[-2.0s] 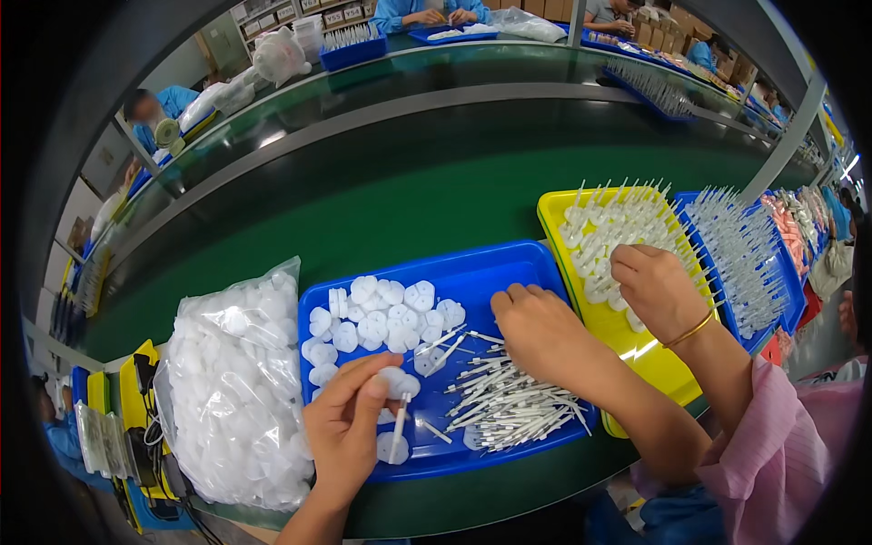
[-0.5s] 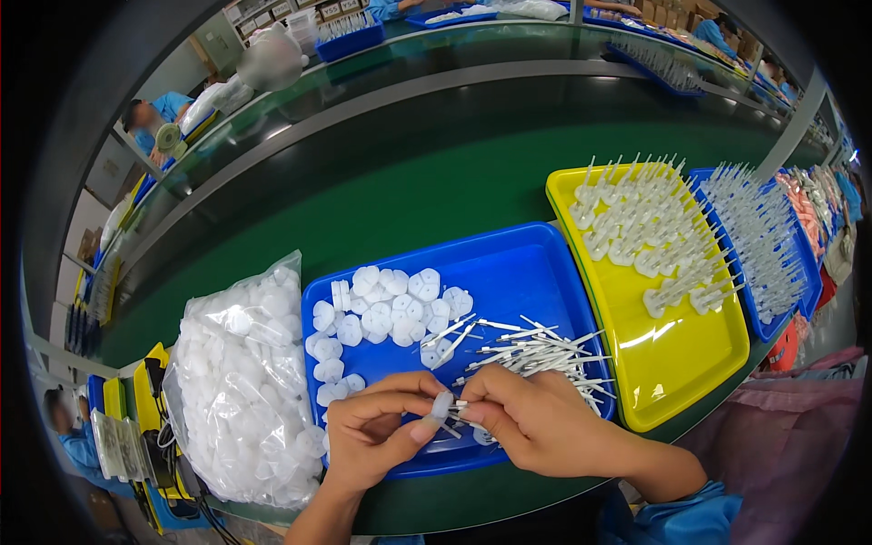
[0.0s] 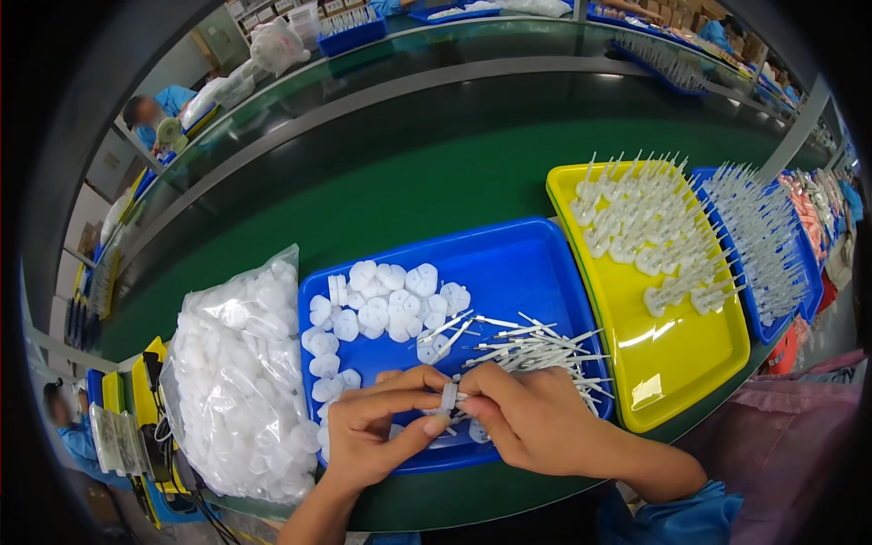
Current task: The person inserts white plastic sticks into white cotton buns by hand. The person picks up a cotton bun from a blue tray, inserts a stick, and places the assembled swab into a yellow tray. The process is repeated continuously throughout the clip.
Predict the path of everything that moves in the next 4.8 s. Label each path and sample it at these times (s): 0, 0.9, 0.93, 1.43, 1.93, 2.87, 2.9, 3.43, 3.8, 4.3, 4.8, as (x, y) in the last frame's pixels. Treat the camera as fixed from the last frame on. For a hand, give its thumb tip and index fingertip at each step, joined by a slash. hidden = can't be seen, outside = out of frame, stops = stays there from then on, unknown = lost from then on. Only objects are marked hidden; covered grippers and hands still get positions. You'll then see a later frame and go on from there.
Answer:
white flower-shaped cotton bun: (448, 398) (434, 394) (429, 393) (363, 361) (426, 390) (439, 399) (438, 401) (453, 398) (442, 404) stops
white plastic stick: hidden hidden hidden (352, 411) (446, 429) (470, 432) (474, 442) (479, 450) hidden hidden hidden
white plastic stick: (463, 396) (405, 402) (403, 402) (372, 403) (463, 411) (470, 422) (470, 429) hidden hidden hidden hidden
white plastic stick: hidden hidden hidden hidden (467, 381) (460, 396) (459, 398) (467, 397) hidden hidden hidden
left hand: (444, 428)/(441, 398) (441, 414)/(434, 379) (431, 408)/(419, 371) (342, 353)/(363, 331) (406, 386)/(418, 387) (437, 424)/(435, 395) (435, 424)/(435, 396) (443, 425)/(449, 398) (446, 425)/(435, 388) (448, 432)/(435, 403) (448, 426)/(443, 398)
right hand: (473, 411)/(472, 398) (469, 403)/(458, 385) (468, 394)/(456, 376) (465, 352)/(448, 340) (483, 391)/(473, 372) (468, 407)/(476, 392) (467, 409)/(476, 395) (470, 405)/(482, 396) (473, 404)/(474, 393) (468, 410)/(465, 395) (469, 412)/(464, 395)

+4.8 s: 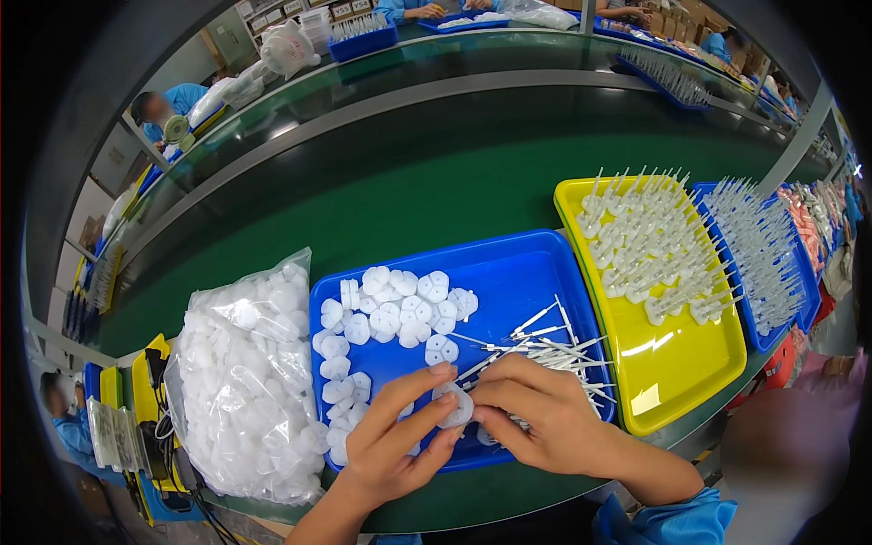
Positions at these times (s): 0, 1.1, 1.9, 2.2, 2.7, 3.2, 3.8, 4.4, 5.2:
white flower-shaped cotton bun: (454, 406) (514, 388) (620, 311) stops
white flower-shaped cotton bun: (441, 350) (441, 350) (441, 353) (439, 362) (444, 381) (445, 388) (455, 406) (464, 391) (465, 386)
white plastic stick: hidden hidden (664, 327) (617, 357) (474, 388) (468, 391) (473, 406) (485, 391) (459, 398)
left hand: (457, 428)/(455, 399) (456, 425)/(457, 363) (437, 377)/(437, 362) (439, 380)/(429, 339) (432, 389)/(430, 370) (441, 411)/(433, 386) (444, 430)/(448, 405) (467, 427)/(454, 379) (468, 418)/(466, 386)
right hand: (479, 414)/(476, 397) (524, 409)/(530, 383) (645, 321)/(644, 305) (617, 368)/(611, 359) (482, 401)/(481, 387) (481, 405)/(484, 392) (480, 414)/(489, 407) (490, 400)/(488, 382) (499, 407)/(488, 379)

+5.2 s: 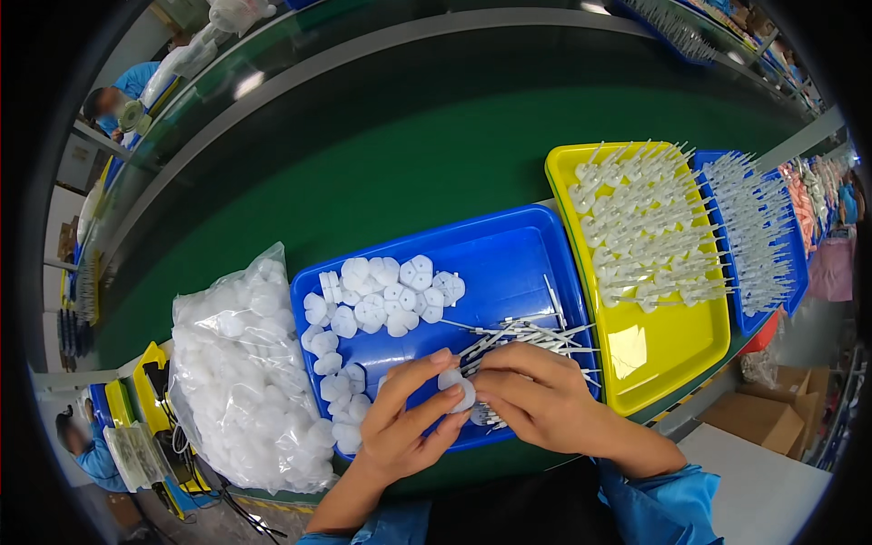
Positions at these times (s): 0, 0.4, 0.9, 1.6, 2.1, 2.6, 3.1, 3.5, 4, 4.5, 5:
white flower-shaped cotton bun: (456, 390) (413, 364) (433, 365) (432, 370) (436, 385) (449, 383) (448, 385) (448, 386) (449, 387) (415, 355) (434, 372)
white plastic stick: (451, 393) (439, 394) (464, 391) (457, 389) (448, 406) hidden hidden hidden hidden (410, 400) (456, 420)
white plastic stick: hidden hidden (471, 361) (456, 376) (456, 383) (463, 378) hidden hidden hidden (431, 402) (468, 400)
left hand: (460, 410)/(457, 388) (400, 366)/(402, 341) (412, 373)/(420, 357) (432, 393)/(419, 368) (437, 408)/(432, 378) (446, 410)/(442, 381) (454, 404)/(444, 371) (448, 404)/(455, 390) (451, 405)/(452, 379) (404, 364)/(409, 339) (420, 389)/(422, 372)
right hand: (489, 400)/(477, 380) (529, 323)/(518, 308) (488, 370)/(477, 350) (469, 388)/(479, 373) (463, 391)/(470, 376) (471, 387)/(477, 374) (475, 386)/(473, 374) (473, 390)/(471, 377) (476, 396)/(473, 381) (549, 332)/(537, 316) (473, 379)/(472, 367)

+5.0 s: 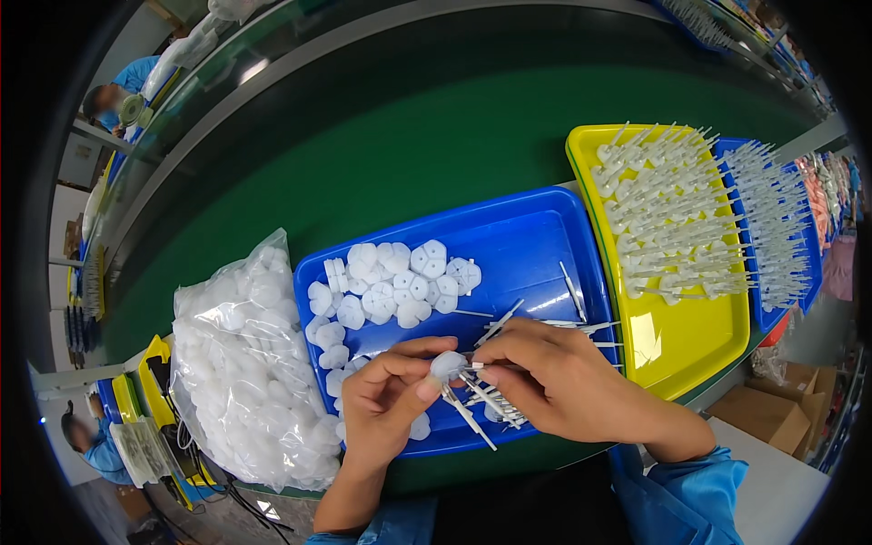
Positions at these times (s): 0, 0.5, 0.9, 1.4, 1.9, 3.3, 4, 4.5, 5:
white flower-shaped cotton bun: (448, 367) (450, 375) (453, 386) (456, 378) (457, 381) (492, 377) (653, 302) stops
white flower-shaped cotton bun: (413, 312) (413, 312) (413, 312) (413, 312) (413, 312) (413, 312) (404, 303) (419, 330) (423, 335)
white plastic stick: (471, 420) (477, 397) (480, 439) (479, 407) hidden hidden hidden hidden hidden
left hand: (434, 386)/(435, 367) (454, 397)/(443, 374) (449, 412)/(447, 386) (459, 405)/(447, 374) (466, 405)/(452, 377) (445, 380)/(445, 359) (406, 334)/(410, 308) (409, 341)/(401, 316) (404, 344)/(417, 329)
right hand: (491, 377)/(490, 363) (480, 384)/(490, 370) (481, 392)/(491, 378) (478, 384)/(485, 373) (488, 388)/(484, 374) (532, 388)/(532, 371) (678, 321)/(678, 307) (657, 353)/(653, 339) (500, 351)/(489, 336)

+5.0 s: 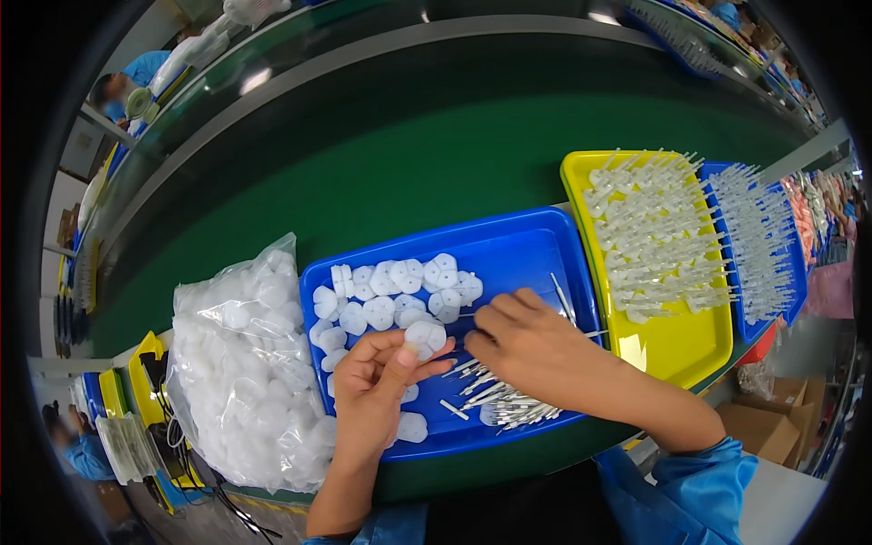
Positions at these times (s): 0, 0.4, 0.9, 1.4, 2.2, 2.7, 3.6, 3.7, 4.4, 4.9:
white flower-shaped cotton bun: (425, 339) (446, 358) (454, 369) (458, 381) (466, 376) (470, 379) (443, 369) (445, 369) (455, 376) (464, 381)
white plastic stick: hidden (472, 362) (472, 365) (477, 377) hidden hidden (480, 398) (481, 398) hidden hidden
left hand: (407, 347)/(419, 334) (426, 372)/(431, 354) (456, 397)/(451, 368) (454, 405)/(456, 375) (468, 402)/(460, 373) (472, 399)/(468, 367) (419, 371)/(430, 362) (416, 373)/(428, 364) (459, 401)/(451, 371) (457, 405)/(458, 377)
right hand: (496, 357)/(486, 343) (486, 371)/(479, 357) (482, 376)/(491, 368) (487, 384)/(492, 375) (495, 383)/(490, 370) (499, 387)/(492, 369) (494, 379)/(491, 356) (489, 382)/(484, 360) (480, 384)/(491, 370) (492, 386)/(497, 373)

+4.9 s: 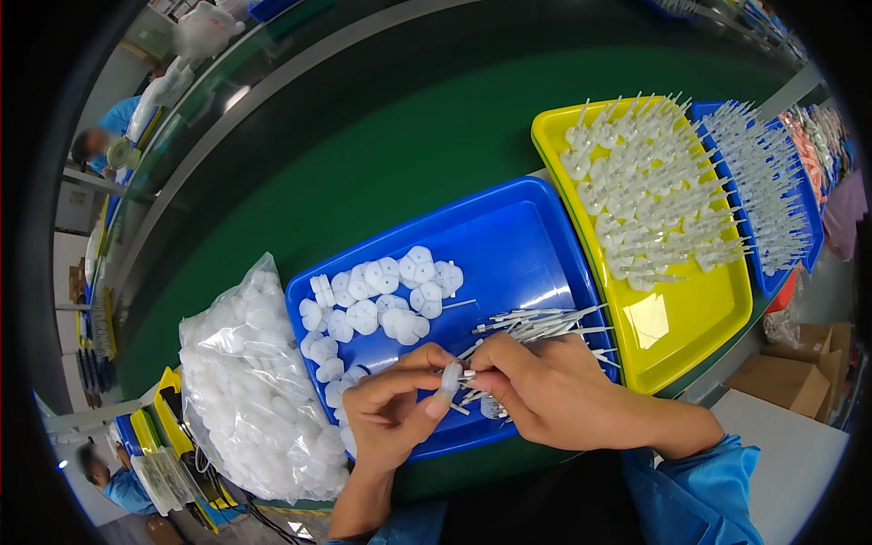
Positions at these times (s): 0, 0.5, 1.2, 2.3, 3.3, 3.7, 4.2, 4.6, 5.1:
white flower-shaped cotton bun: (450, 380) (451, 372) (451, 372) (424, 352) (424, 363) (426, 375) (440, 368) stops
white plastic stick: hidden hidden hidden (452, 390) (455, 381) (461, 420) (464, 404) (454, 406) hidden
white plastic stick: hidden hidden hidden (469, 353) (444, 359) (448, 375) (458, 370) (449, 363) hidden
left hand: (448, 406)/(443, 377) (461, 395)/(440, 361) (464, 390)/(452, 363) (400, 361)/(412, 351) (436, 382)/(415, 363) (426, 389)/(420, 370) (439, 390)/(432, 369) (440, 389)/(423, 365) (446, 393)/(426, 369)
right hand: (482, 382)/(485, 368) (477, 372)/(477, 359) (483, 376)/(478, 367) (480, 358)/(465, 343) (453, 370)/(465, 357) (452, 382)/(463, 367) (463, 377)/(469, 366) (458, 375)/(461, 363) (464, 376)/(456, 358)

